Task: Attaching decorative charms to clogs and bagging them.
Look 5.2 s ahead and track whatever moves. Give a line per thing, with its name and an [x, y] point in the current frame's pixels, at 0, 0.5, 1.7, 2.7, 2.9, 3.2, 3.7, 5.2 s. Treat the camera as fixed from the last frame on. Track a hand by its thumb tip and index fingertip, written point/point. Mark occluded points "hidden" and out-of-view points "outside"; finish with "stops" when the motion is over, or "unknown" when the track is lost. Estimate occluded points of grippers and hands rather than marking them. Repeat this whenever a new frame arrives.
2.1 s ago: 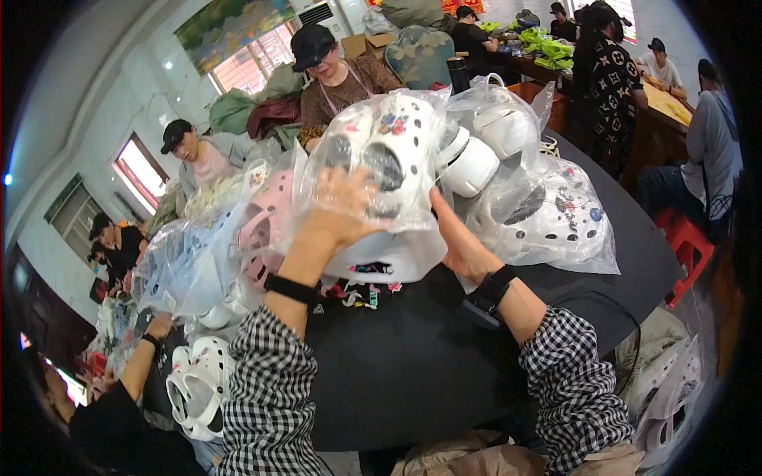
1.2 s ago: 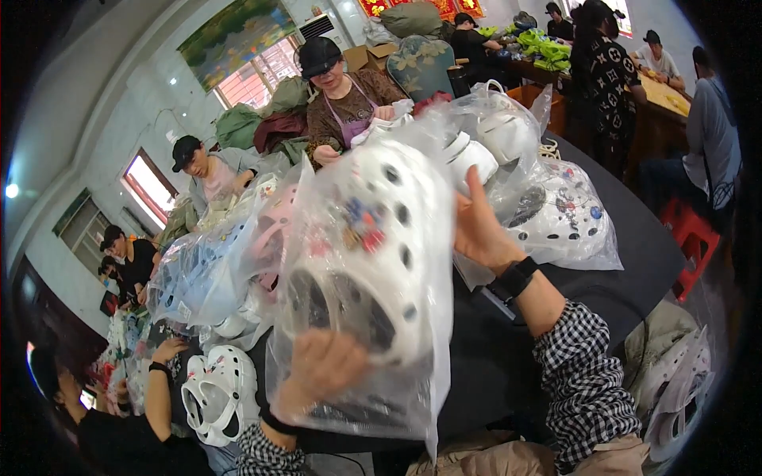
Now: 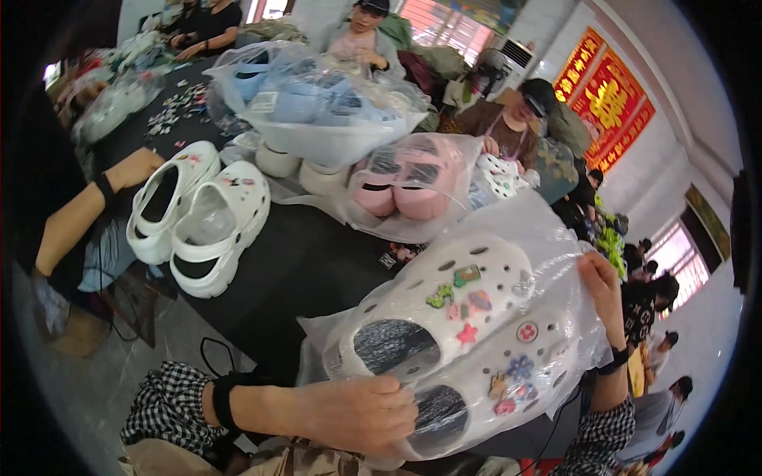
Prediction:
white clog with pink star and green charms: [423, 319] [360, 358] hidden hidden [400, 310] stops
white clog with blue flower charm: [494, 387] [416, 423] hidden hidden hidden [435, 385] stops
translucent plastic bag: [476, 321] [604, 324] [437, 356] [405, 369] [410, 391] [432, 336] [436, 361] [423, 363]
left hand: [388, 440]/[390, 423] [368, 456]/[341, 443] [363, 268]/[373, 228] [282, 315]/[289, 293] [288, 323]/[297, 307] [298, 303]/[297, 256] [303, 373]/[336, 311] [308, 333]/[343, 285]
right hand: [581, 264]/[577, 275] [689, 323]/[692, 304] [311, 460]/[295, 434] [472, 424]/[465, 403] [489, 410]/[485, 385] [504, 394]/[495, 377] [512, 404]/[559, 352] [481, 399]/[508, 359]

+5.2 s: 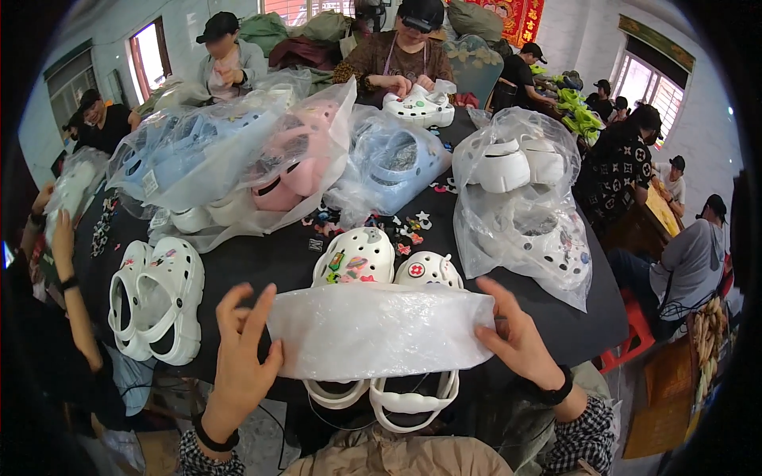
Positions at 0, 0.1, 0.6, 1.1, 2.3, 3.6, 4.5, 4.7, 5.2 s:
translucent plastic bag: [379, 331] [372, 333] [364, 329] [410, 289] [367, 340] [368, 225] [297, 257] [319, 255] [319, 345]
left hand: [267, 350]/[268, 296] [262, 357]/[286, 313] [284, 368]/[305, 327] [372, 383]/[390, 352] [346, 405]/[359, 377] [407, 283]/[369, 230] [298, 280]/[251, 226] [303, 276]/[246, 231] [309, 366]/[293, 317]
right hand: [479, 335]/[488, 280] [482, 336]/[477, 286] [424, 363]/[402, 299] [452, 268]/[422, 207] [402, 358]/[378, 287] [412, 234]/[400, 213] [399, 281]/[343, 184] [358, 308]/[342, 227] [371, 339]/[351, 321]

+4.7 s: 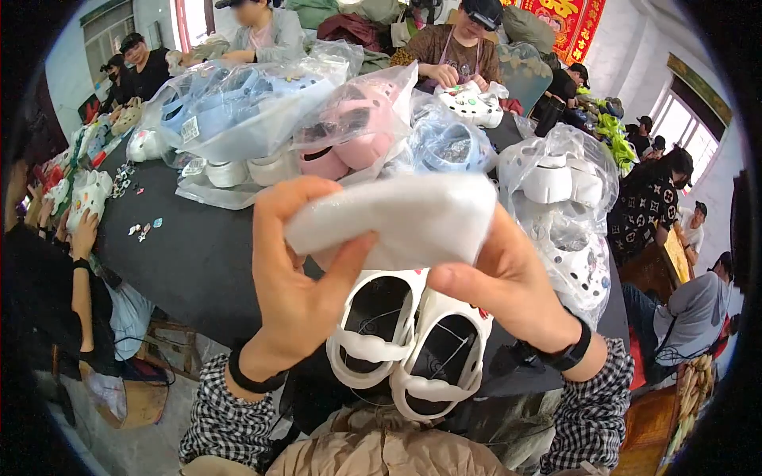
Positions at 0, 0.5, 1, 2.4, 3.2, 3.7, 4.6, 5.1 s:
translucent plastic bag: [399, 223] [357, 317] [339, 292] [369, 315] [380, 297] [387, 283] [363, 290] [349, 294]
left hand: [365, 243]/[319, 187] [341, 337]/[340, 284] [308, 308]/[306, 272] [334, 340]/[348, 322] [376, 333]/[407, 311] [374, 341]/[415, 309] [419, 339]/[423, 300] [419, 330]/[442, 297]
right hand: [429, 281]/[420, 201] [404, 319]/[390, 298] [408, 330]/[408, 293] [423, 374]/[404, 327] [419, 348]/[418, 307] [485, 339]/[473, 323] [482, 289]/[468, 270] [476, 298]/[466, 284]

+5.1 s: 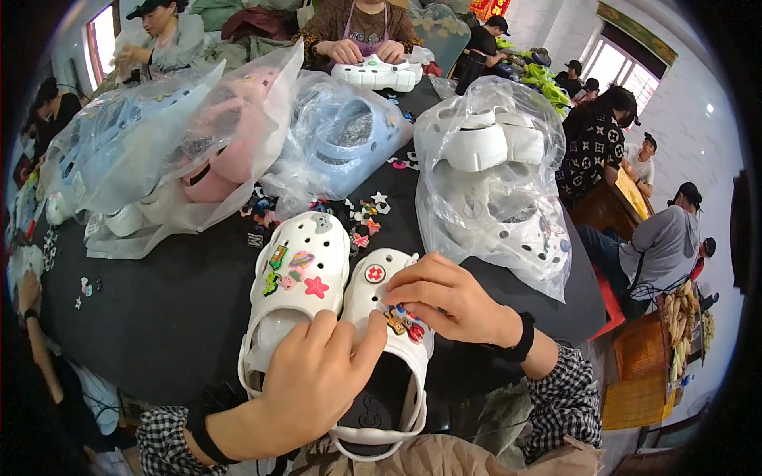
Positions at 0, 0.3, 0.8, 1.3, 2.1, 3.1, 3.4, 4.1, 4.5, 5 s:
white clog with blue flower charm: [383, 347] [369, 364] [360, 362] stops
pink and red charm: hidden hidden hidden hidden hidden [362, 239] [362, 243] [360, 268] [337, 348] [343, 352]
left hand: [349, 363]/[364, 323] [332, 384]/[349, 348] [325, 371]/[336, 342] [329, 378]/[342, 342] [331, 373]/[323, 369] [345, 385]/[332, 364] [338, 383]/[329, 360] [328, 374]/[334, 349] [324, 378]/[324, 362] [324, 379]/[320, 370]
right hand: [409, 309]/[390, 298] [387, 329]/[380, 323] [372, 316]/[369, 313] [374, 311]/[372, 308] [383, 358]/[369, 342] [372, 240]/[369, 229] [365, 249]/[366, 236] [366, 269]/[354, 257] [341, 352]/[327, 343] [341, 354]/[339, 347]

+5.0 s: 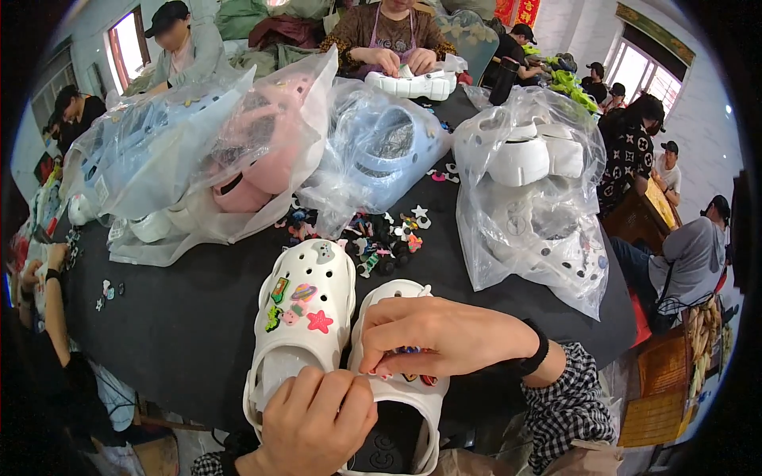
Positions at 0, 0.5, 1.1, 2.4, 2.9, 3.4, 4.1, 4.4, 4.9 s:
left hand: [361, 400]/[359, 393] [363, 398]/[363, 385] [366, 394]/[361, 383] [367, 395]/[356, 388] [374, 395]/[374, 368] [377, 398]/[375, 369] [367, 402]/[361, 379] [367, 402]/[363, 381] [371, 405]/[371, 372]
right hand: [381, 376]/[379, 368] [379, 372]/[376, 359] [394, 373]/[386, 365] [391, 362]/[383, 359] [398, 359]/[386, 346] [403, 413]/[391, 358] [394, 388]/[393, 373] [395, 385]/[392, 372] [408, 391]/[403, 369]

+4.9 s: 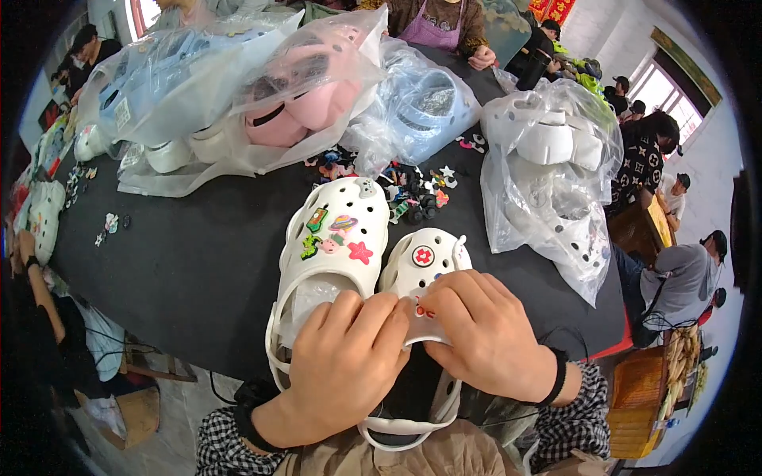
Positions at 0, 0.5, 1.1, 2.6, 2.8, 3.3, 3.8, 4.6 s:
translucent plastic bag: [312, 301] [312, 301] [312, 301] [312, 301] [312, 301] [312, 301] [330, 323] [326, 347]
small green and yellow charm: hidden hidden hidden hidden hidden [439, 167] [447, 161] [414, 204]
left hand: [392, 350]/[400, 313] [395, 349]/[408, 310] [393, 351]/[405, 317] [390, 350]/[416, 309] [394, 345]/[408, 312] [269, 293]/[283, 269] [330, 291]/[325, 249] [291, 318]/[304, 269]
right hand: [431, 337]/[433, 311] [435, 342]/[436, 300] [433, 341]/[431, 317] [459, 175]/[448, 166] [443, 186]/[432, 172] [441, 174]/[437, 158] [447, 176]/[440, 154] [422, 213]/[402, 196]

